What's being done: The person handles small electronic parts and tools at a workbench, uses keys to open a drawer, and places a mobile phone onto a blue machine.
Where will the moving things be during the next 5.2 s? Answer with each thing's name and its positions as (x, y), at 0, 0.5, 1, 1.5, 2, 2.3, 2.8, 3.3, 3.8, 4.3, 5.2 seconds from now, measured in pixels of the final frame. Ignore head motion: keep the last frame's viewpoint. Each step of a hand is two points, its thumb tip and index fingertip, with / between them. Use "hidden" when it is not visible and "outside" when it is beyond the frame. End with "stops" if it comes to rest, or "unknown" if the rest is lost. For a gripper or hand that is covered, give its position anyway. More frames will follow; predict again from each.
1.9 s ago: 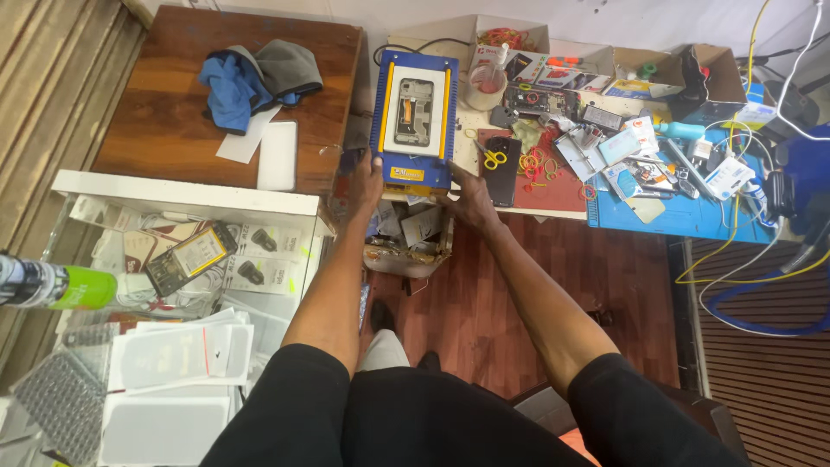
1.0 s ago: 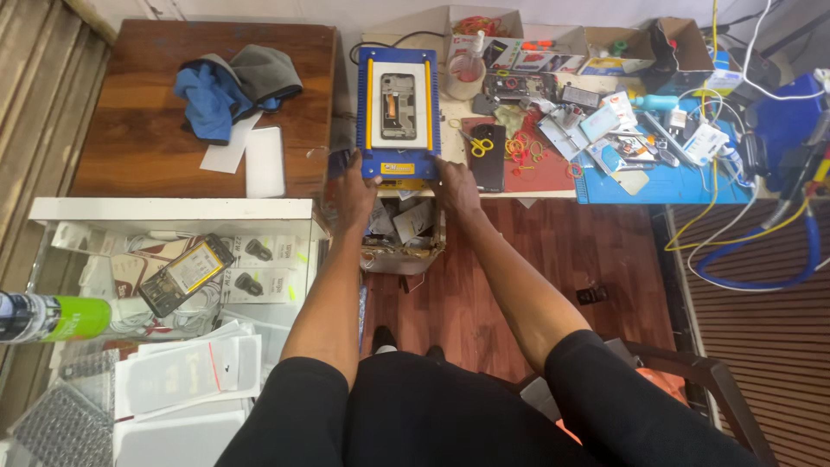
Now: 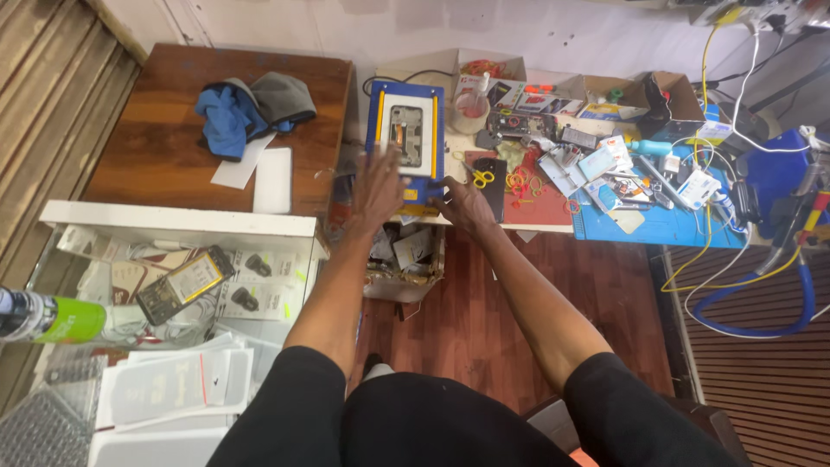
white and red box of rubber bands: (489, 71) (489, 71) (489, 71) (489, 71) (489, 71) (500, 75) (499, 84) (472, 94) (471, 95) (449, 98) (422, 97)
black power cable: (384, 79) (384, 79) (384, 79) (384, 79) (395, 56) (399, 39) outside outside stops
left hand: (406, 176)/(395, 149) (423, 165)/(409, 151) (433, 143)/(412, 159) (441, 45)/(438, 47) (433, 38)/(427, 44) (442, 57)/(438, 47) (432, 19)/(429, 1) (434, 47)/(428, 29) (444, 41)/(435, 31) (430, 57)/(423, 32) (405, 44)/(397, 40)
right hand: (431, 200)/(439, 184) (442, 196)/(444, 185) (448, 189)/(442, 179) (520, 96)/(524, 105) (557, 50)/(560, 55) (540, 44)/(549, 43) (546, 38)/(544, 39) (515, 70)/(526, 46) (514, 72)/(526, 49) (519, 85)/(509, 80) (483, 81)/(473, 84)

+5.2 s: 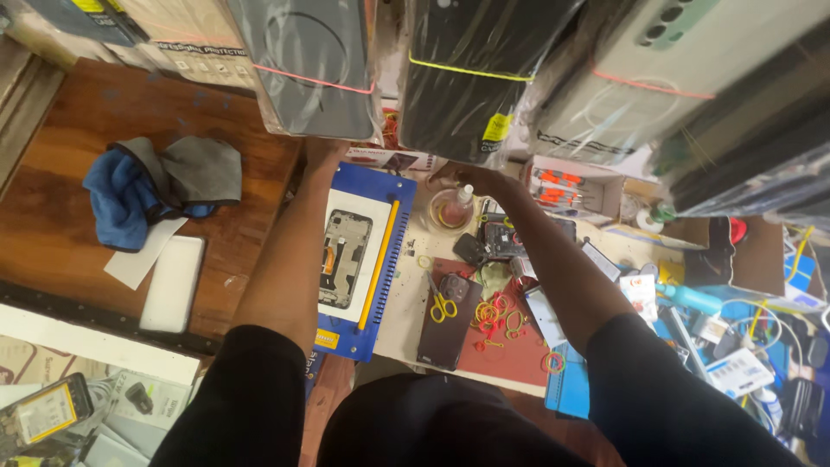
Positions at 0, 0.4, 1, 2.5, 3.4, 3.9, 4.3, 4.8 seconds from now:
white and red box of rubber bands: (389, 150) (399, 152) (395, 162) (448, 153) (464, 164) (474, 172) (457, 169) (442, 174)
black power cable: (378, 167) (378, 167) (378, 167) (378, 167) (378, 167) (333, 142) (386, 148) (381, 154)
left hand: (348, 115)/(340, 105) (355, 118)/(336, 83) (361, 118)/(342, 88) (410, 138)/(396, 121) (401, 131)/(399, 114) (387, 104)/(381, 88) (353, 105)/(346, 87) (366, 110)/(359, 90)
right hand: (451, 174)/(438, 174) (491, 182)/(480, 181) (482, 171)/(480, 165) (525, 184)/(520, 184) (514, 161)/(518, 158) (515, 167)/(530, 160) (495, 156)/(498, 153) (484, 168)/(487, 165)

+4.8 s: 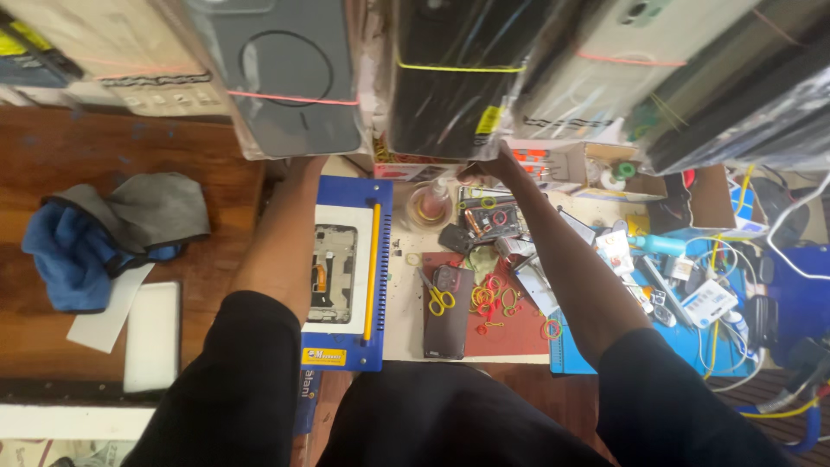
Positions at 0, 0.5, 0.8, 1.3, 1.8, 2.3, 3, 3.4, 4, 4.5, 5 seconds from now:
white and red box of rubber bands: (418, 167) (415, 161) (412, 162) (420, 164) (422, 152) (416, 138) (427, 156) stops
white box of orange screwdrivers: (546, 166) (546, 166) (546, 166) (546, 166) (546, 166) (546, 166) (551, 174) (553, 163) (583, 167) (647, 178) (658, 189)
black power cable: (354, 163) hidden hidden hidden hidden (328, 145) stops
left hand: (329, 109)/(318, 89) (344, 101)/(332, 77) (355, 103)/(344, 78) (358, 153)/(354, 130) (382, 135)/(372, 116) (372, 138)/(362, 127) (489, 193)/(479, 194) (491, 170)/(490, 163) (480, 181)/(484, 175) (485, 169)/(484, 170) (494, 178)/(497, 176)
right hand: (461, 157)/(463, 153) (460, 163)/(470, 138) (462, 156)/(474, 132) (461, 136)/(469, 145) (475, 142)/(478, 142) (474, 164)/(479, 157) (577, 199)/(580, 195) (584, 190)/(582, 182) (623, 185)/(625, 183) (681, 200)/(681, 199) (602, 213)/(599, 203)

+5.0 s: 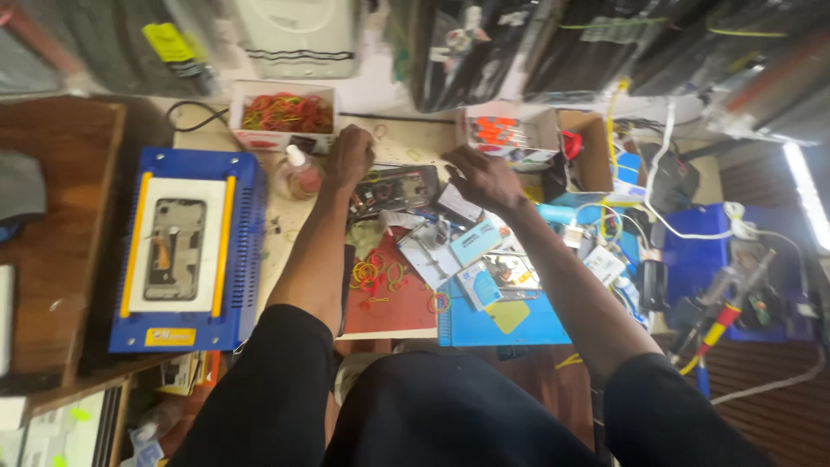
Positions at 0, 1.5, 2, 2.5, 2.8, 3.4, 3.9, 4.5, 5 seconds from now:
handful of rubber bands: hidden (364, 166) (354, 212) (341, 222) (344, 220) (344, 225) (335, 233) (285, 257) (275, 278)
left hand: (367, 148)/(370, 146) (356, 156)/(367, 153) (351, 189)/(358, 196) (324, 203)/(347, 208) (333, 198)/(353, 203) (331, 202)/(359, 214) (332, 212)/(340, 214) (268, 238)/(290, 241) (257, 257)/(276, 262)
right hand: (452, 173)/(448, 163) (381, 155)/(378, 154) (375, 184)/(368, 182) (375, 186)/(378, 188) (357, 185)/(346, 183) (360, 161)/(366, 161) (338, 179)/(337, 172) (280, 246)/(275, 245) (254, 249)/(263, 244)

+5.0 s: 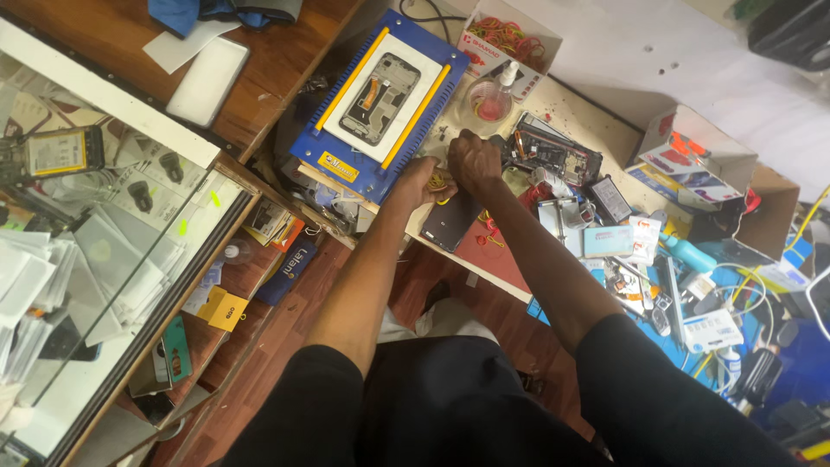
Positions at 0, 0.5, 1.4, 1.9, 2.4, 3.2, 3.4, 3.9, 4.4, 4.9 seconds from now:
handful of rubber bands: (438, 184) (520, 146) hidden hidden hidden hidden hidden hidden hidden hidden
yellow-handled scissors: (437, 190) (437, 190) (437, 190) (437, 190) (437, 190) (437, 190) (432, 197) (432, 191) (450, 183) (480, 182)
left hand: (436, 159)/(446, 172) (526, 109)/(532, 118) (405, 18)/(409, 34) (349, 85)/(347, 85) (345, 95)/(346, 90) (417, 195)/(418, 191) (422, 205)/(420, 201) (428, 202)/(420, 187) (464, 165)/(469, 162) (640, 152)/(634, 148)
right hand: (452, 148)/(458, 149) (560, 111)/(561, 108) (596, 1)/(581, 7) (422, 159)/(431, 139) (437, 165)/(442, 160) (443, 168)/(450, 173) (433, 177)/(441, 167) (461, 165)/(462, 158) (486, 155)/(492, 148) (671, 179)/(670, 180)

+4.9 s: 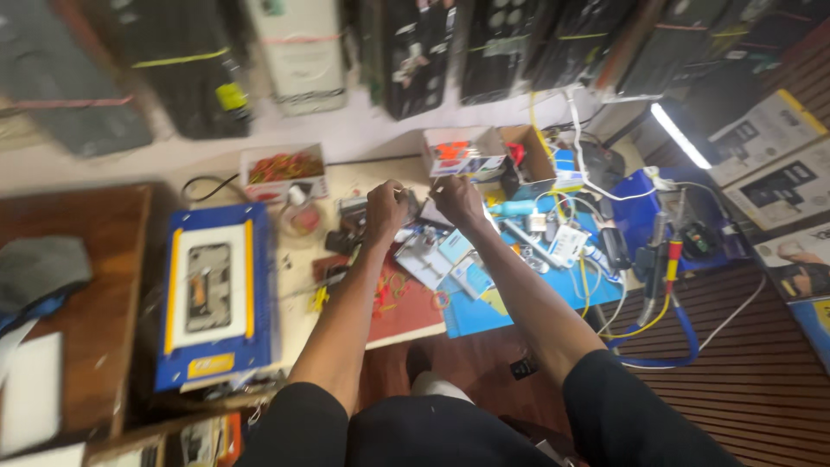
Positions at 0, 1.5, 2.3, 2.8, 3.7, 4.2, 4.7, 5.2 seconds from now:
white box of orange screwdrivers: (463, 153) (406, 173) (366, 176) (356, 169) stops
low cardboard box with green spool: hidden (467, 158) (467, 158) (452, 160) (434, 158) stops
tall cardboard box with red tool: (525, 160) (525, 160) (525, 160) (525, 160) (525, 160) (521, 154) (505, 159) (437, 205)
left hand: (404, 188)/(400, 187) (380, 212)/(369, 205) (361, 203)/(358, 200) (418, 198)/(418, 199) (448, 192)/(450, 187) (533, 168)/(517, 175) (497, 164)/(496, 151) (424, 186)/(427, 175)
right hand: (432, 190)/(434, 190) (433, 175)/(439, 170) (385, 185)/(391, 176) (463, 174)/(465, 167) (491, 171)/(488, 164) (567, 179)/(568, 166) (567, 176)/(570, 162) (495, 163)/(488, 150)

